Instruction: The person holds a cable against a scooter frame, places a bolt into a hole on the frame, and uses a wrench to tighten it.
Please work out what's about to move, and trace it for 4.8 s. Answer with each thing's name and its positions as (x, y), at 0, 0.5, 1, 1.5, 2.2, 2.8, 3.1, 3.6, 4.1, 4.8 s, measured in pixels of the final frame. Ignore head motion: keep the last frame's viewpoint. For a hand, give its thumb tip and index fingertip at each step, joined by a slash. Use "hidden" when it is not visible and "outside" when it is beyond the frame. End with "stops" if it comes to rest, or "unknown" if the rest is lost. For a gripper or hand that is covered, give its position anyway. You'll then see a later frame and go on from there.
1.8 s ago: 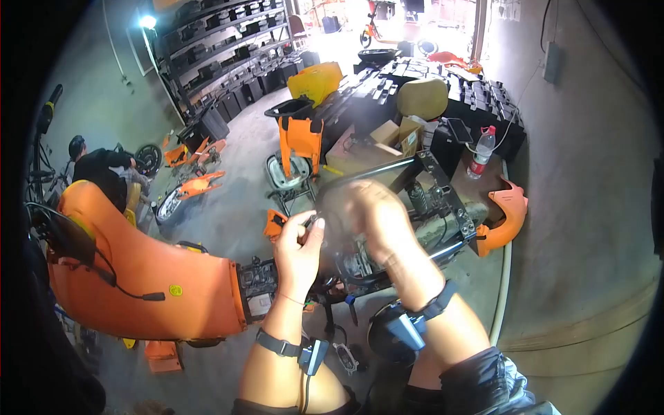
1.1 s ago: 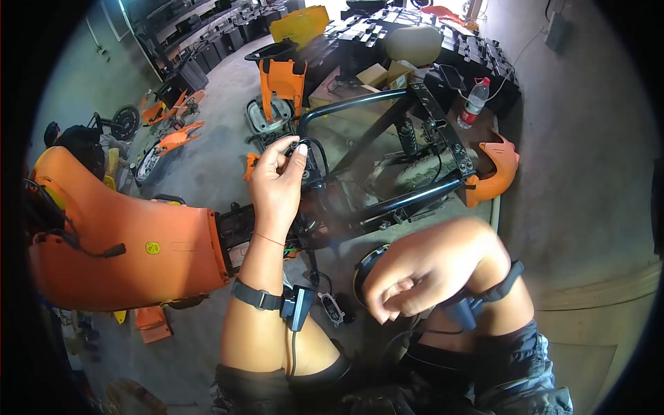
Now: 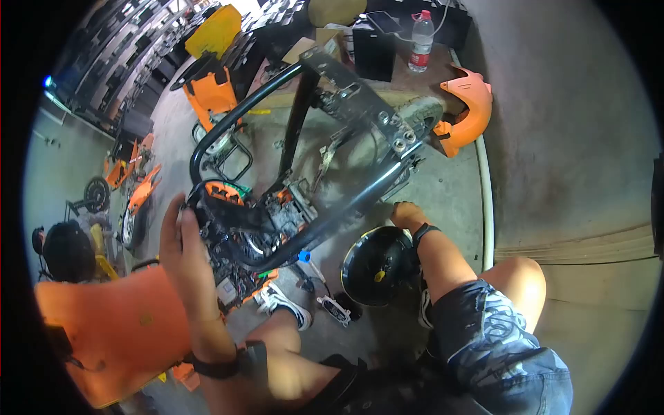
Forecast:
left hand: (187, 213)/(183, 196) (169, 230)/(164, 217) (171, 226)/(174, 213) (177, 216)/(178, 200) (192, 202)/(190, 196) (191, 198)/(181, 194) (193, 193)/(189, 190) (192, 191)/(191, 198) (191, 202)/(189, 197) (181, 199)/(182, 196)
right hand: (392, 213)/(396, 212) (381, 191)/(379, 191) (376, 191)/(374, 191) (398, 200)/(400, 197) (444, 95)/(428, 103) (281, 278)/(280, 242) (279, 281)/(275, 245) (286, 281)/(275, 246) (288, 280)/(273, 246) (291, 281)/(273, 247)

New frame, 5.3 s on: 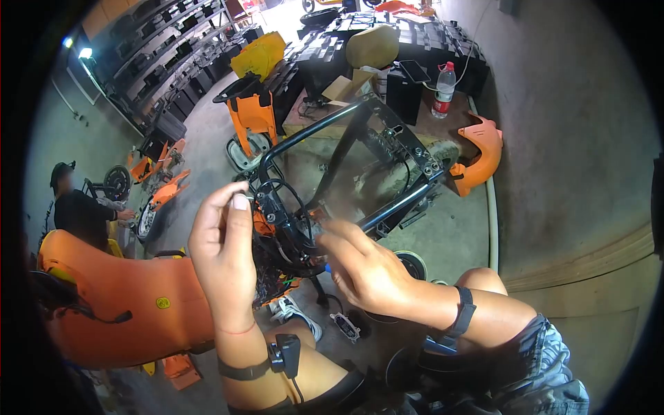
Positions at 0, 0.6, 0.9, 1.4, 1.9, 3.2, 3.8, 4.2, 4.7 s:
black ring wrench: hidden (337, 250) (334, 255) (342, 252) (342, 252) (349, 260) stops
black cable: (290, 190) (253, 226) (257, 221) (286, 188) stops
left hand: (238, 196)/(243, 184) (224, 206)/(231, 198) (248, 203)/(255, 195) (264, 214)/(266, 205) (268, 219)/(269, 206) (273, 216)/(270, 210) (268, 216)/(268, 204) stops
right hand: (336, 268)/(320, 235) (338, 262)/(329, 237) (336, 267)/(326, 244) (346, 264)/(332, 239) stops

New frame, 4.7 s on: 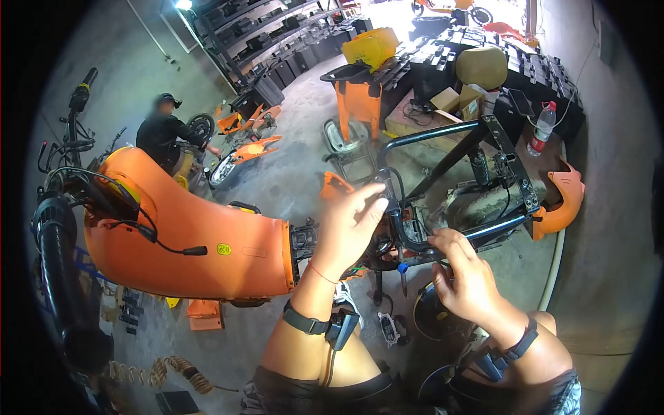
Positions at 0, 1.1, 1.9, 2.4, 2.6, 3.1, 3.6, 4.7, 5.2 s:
left hand: (386, 201)/(381, 189) (385, 208)/(381, 194) (384, 208)/(380, 195) (489, 355)/(496, 334) (464, 380)/(456, 351) (459, 378)/(431, 378) (454, 409)/(435, 402) (447, 390)/(462, 375) (444, 393)/(457, 380)

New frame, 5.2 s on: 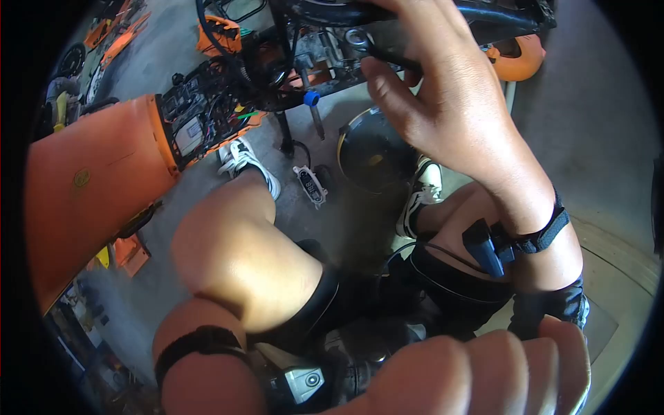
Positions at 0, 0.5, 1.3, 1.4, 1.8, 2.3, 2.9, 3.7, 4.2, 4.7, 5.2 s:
left hand: (455, 366)/(486, 350) (516, 113)/(570, 69) outside outside outside outside outside outside outside outside outside
right hand: (380, 67)/outside (382, 74)/outside (395, 90)/outside (396, 92)/outside stops

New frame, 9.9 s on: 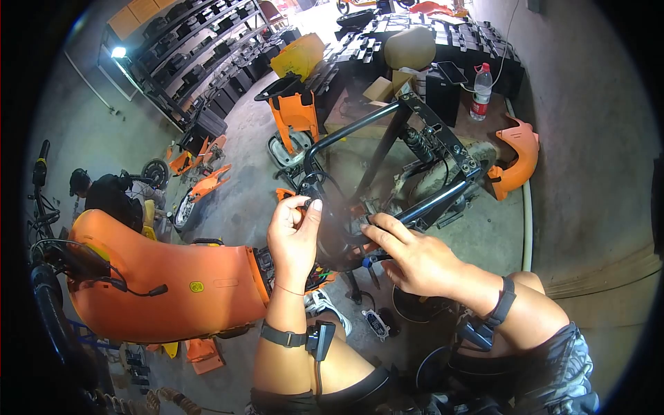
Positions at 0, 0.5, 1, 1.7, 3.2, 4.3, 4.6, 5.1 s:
black ring wrench: hidden hidden hidden hidden (478, 147) (512, 133) (495, 127) (492, 140)
small silver bolt: (309, 203) (310, 201) (306, 200) (301, 196) (332, 281) (329, 279) (325, 281) hidden
left hand: (317, 204)/(309, 202) (317, 206)/(310, 195) (312, 202)/(309, 199) (291, 197)/(303, 191) (327, 233)/(342, 225) (331, 236)/(346, 228) (327, 238)/(342, 230) (322, 238)/(334, 230)
right hand: (393, 268)/(367, 227) (393, 267)/(368, 226) (394, 268)/(367, 226) (392, 266)/(368, 226) (490, 159)/(477, 142) (514, 117)/(505, 113) (502, 120)/(497, 117) (497, 130)/(496, 132)

